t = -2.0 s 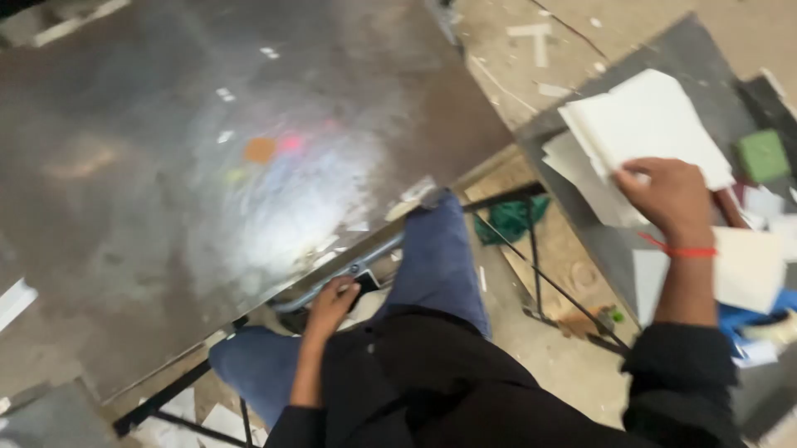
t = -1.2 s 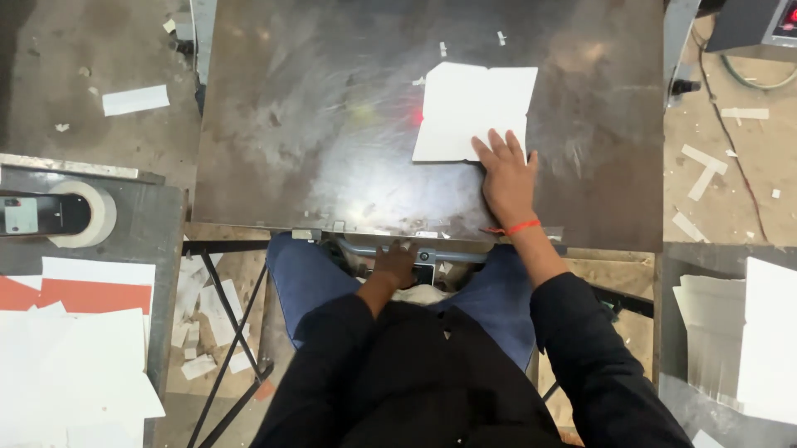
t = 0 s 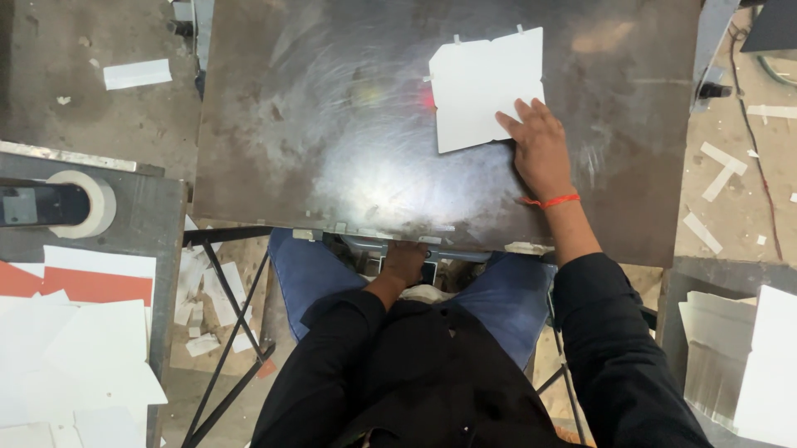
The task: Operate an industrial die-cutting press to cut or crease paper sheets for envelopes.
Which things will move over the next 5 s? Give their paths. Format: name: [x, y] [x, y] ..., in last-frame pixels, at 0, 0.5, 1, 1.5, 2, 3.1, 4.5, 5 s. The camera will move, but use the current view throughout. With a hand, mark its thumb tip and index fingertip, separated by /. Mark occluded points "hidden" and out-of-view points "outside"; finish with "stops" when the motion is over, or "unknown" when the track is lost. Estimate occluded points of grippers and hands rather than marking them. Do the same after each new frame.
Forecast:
white paper envelope blank: [487, 91] [487, 91] [487, 95] [485, 95] [510, 6] hidden [481, 104] [485, 94]
white paper envelope blank: [772, 365] [772, 365] [772, 365] [772, 365] [772, 365] outside [767, 327] [778, 326]
left hand: [418, 272]/[422, 250] [417, 267]/[421, 247] [417, 269]/[423, 245] [419, 273]/[425, 246] [379, 244]/[382, 241] [393, 264]/[390, 262] [423, 294]/[423, 274] [504, 175]/[505, 137]
right hand: [527, 136]/[501, 115] [526, 135]/[500, 115] [493, 153]/[498, 117] [488, 137]/[495, 107] [440, 52]/[450, 14] [733, 388]/[754, 387] [750, 375]/[745, 385] [756, 377]/[753, 383]

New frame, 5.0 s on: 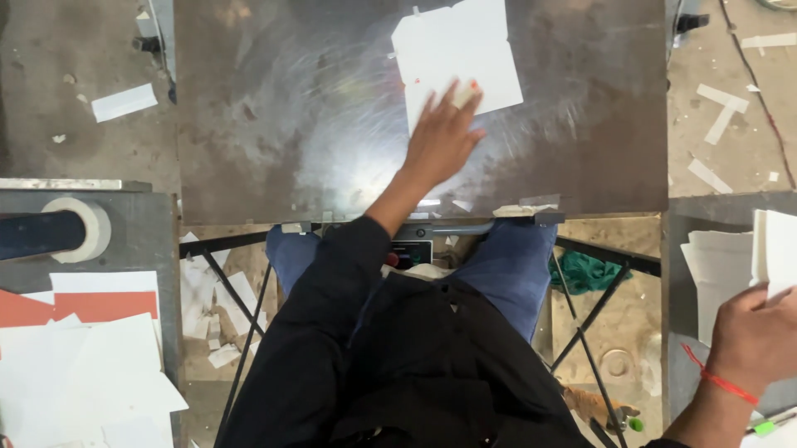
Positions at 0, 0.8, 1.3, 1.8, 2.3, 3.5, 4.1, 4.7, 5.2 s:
white paper envelope blank: [457, 61] [456, 56] [451, 190] [46, 335] [64, 352] stops
white paper envelope blank: [778, 253] [788, 260] [598, 76] [447, 58] [439, 59] [446, 70] outside stops
white paper envelope blank: hidden hidden [769, 296] [769, 296] [769, 296] [769, 296] [769, 296] [796, 296] outside
left hand: [483, 136]/[479, 98] [487, 140]/[462, 86] [418, 233]/[438, 203] [125, 344]/[96, 329] [189, 314]/[167, 306] [426, 253]/[424, 231] [395, 234]/[392, 234] [340, 223]/[331, 218] [377, 232]/[374, 230]
right hand: [762, 306]/[761, 313] [775, 327]/[778, 322] [601, 169]/[598, 137] [480, 104]/[455, 87] [481, 102]/[453, 86] [436, 101]/[440, 70] [384, 222]/[387, 211] [755, 315]/[770, 342] unknown

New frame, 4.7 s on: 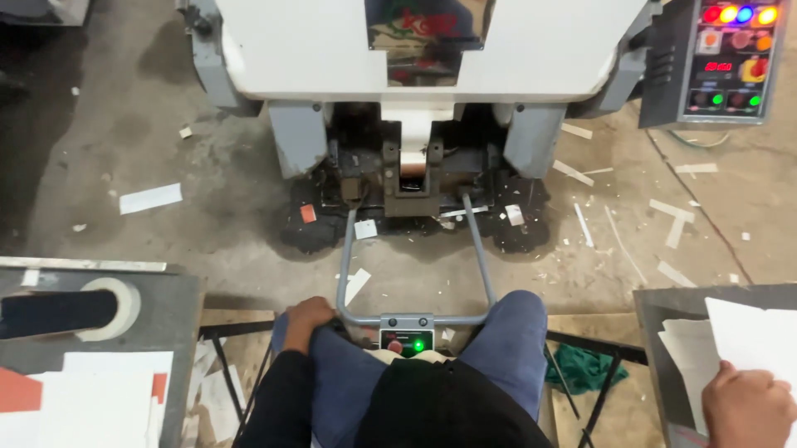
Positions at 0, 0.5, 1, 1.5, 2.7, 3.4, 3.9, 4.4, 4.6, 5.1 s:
white paper envelope blank: [428, 54] [428, 54] [428, 54] [431, 242] outside stops
white paper envelope blank: [755, 348] [765, 342] [777, 333] [457, 187] [424, 123] hidden hidden [429, 76] [429, 76] [386, 263]
white paper envelope blank: hidden hidden hidden [718, 332] [718, 332] [724, 312] [714, 300] [656, 227] [621, 183] [430, 171]
left hand: [336, 315]/[326, 311] [372, 321]/[369, 320] [453, 327]/[454, 319] [454, 295]/[437, 244] [173, 447]/outside [377, 325]/[373, 318] [370, 325]/[364, 315] [418, 325]/[423, 312] [467, 242]/[473, 231] [364, 334]/[369, 288]

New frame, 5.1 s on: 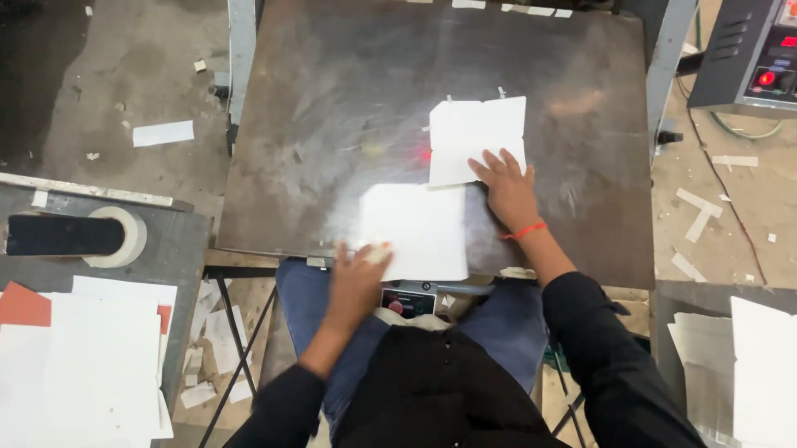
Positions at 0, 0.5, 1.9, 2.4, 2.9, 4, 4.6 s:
white paper envelope blank: [413, 231] [95, 362] [90, 356] [90, 356] [90, 356] hidden hidden
white paper envelope blank: [477, 139] [473, 136] hidden hidden [488, 57] [119, 325] [111, 342]
white paper envelope blank: [766, 376] [766, 376] [769, 344] hidden hidden [468, 129] [471, 72]
left hand: [377, 296]/[390, 251] [149, 394]/[131, 380] [388, 276]/[389, 271] [382, 261]/[378, 261] [455, 277]/[461, 272] [141, 389]/[131, 371] [201, 334]/[148, 326]
right hand: [498, 182]/[474, 161] [496, 177]/[472, 157] [705, 342]/[773, 364] unknown

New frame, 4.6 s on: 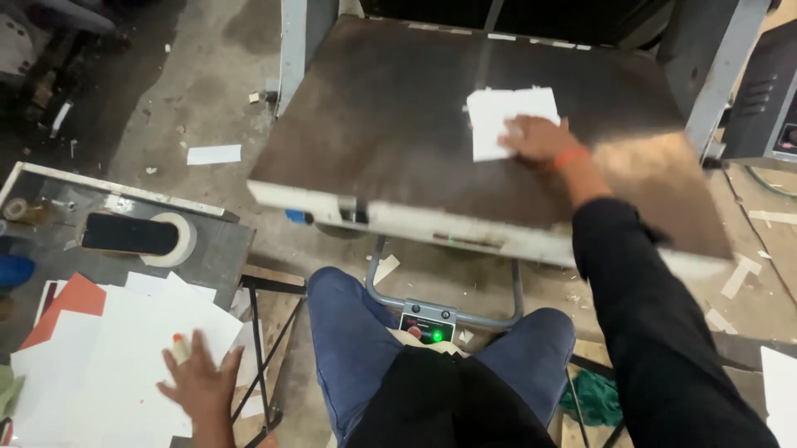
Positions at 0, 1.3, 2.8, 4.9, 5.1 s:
white paper envelope blank: [512, 122] hidden [212, 289] [171, 353] [171, 353]
white paper envelope blank: [781, 392] outside [507, 178] hidden hidden
white paper envelope blank: hidden hidden [796, 420] outside outside
left hand: [238, 351]/[191, 338] [405, 300]/[402, 292] [204, 350]/[201, 333] [412, 306]/[403, 299] [433, 323]/[431, 315]
right hand: [501, 141]/[507, 119] [776, 440]/[787, 437] [526, 212]/[503, 194] outside [794, 423]/outside

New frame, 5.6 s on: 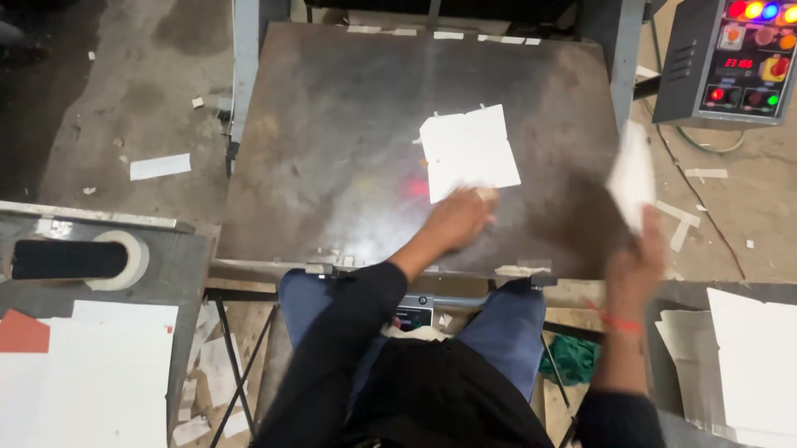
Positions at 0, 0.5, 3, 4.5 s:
white paper envelope blank: [468, 152] [375, 251] [109, 371] [109, 371]
white paper envelope blank: [633, 177] [460, 170] hidden [464, 289]
left hand: [493, 223]/[493, 205] [343, 301]/[356, 277] [393, 307]/[376, 317] [403, 307]/[421, 302]
right hand: [636, 242]/[645, 208] [481, 208]/[459, 192] unknown

